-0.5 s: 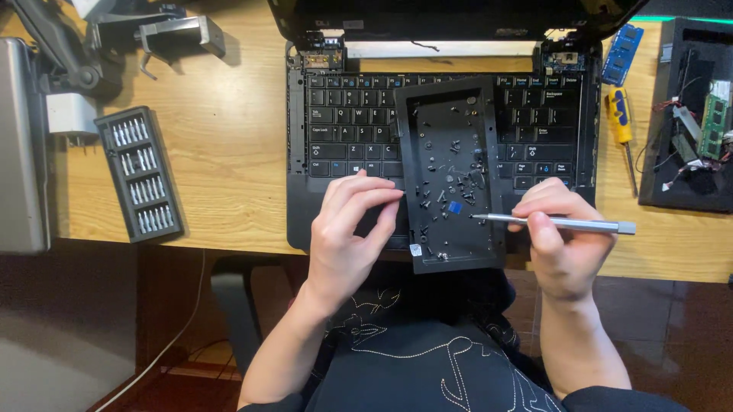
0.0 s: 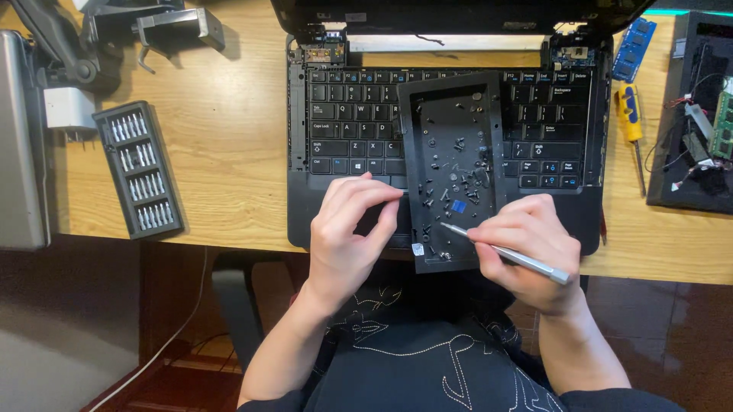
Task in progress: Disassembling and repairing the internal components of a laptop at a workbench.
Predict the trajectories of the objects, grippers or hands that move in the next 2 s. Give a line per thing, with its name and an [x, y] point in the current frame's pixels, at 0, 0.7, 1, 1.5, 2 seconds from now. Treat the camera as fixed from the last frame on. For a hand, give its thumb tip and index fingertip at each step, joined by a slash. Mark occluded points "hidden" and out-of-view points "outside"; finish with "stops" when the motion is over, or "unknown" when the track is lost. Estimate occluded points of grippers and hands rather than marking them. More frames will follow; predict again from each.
silver precision screwdriver: [506, 253] [517, 246] [584, 232] [586, 231] [578, 236]
left hand: [396, 201]/[394, 191] [399, 207]/[401, 199] [423, 248]/[421, 239] [432, 251]/[432, 232] [471, 227]/[472, 209]
right hand: [476, 238]/[479, 231] [488, 236]/[486, 231] [560, 220]/[547, 225] [568, 219]/[555, 223] [555, 217]/[547, 217]

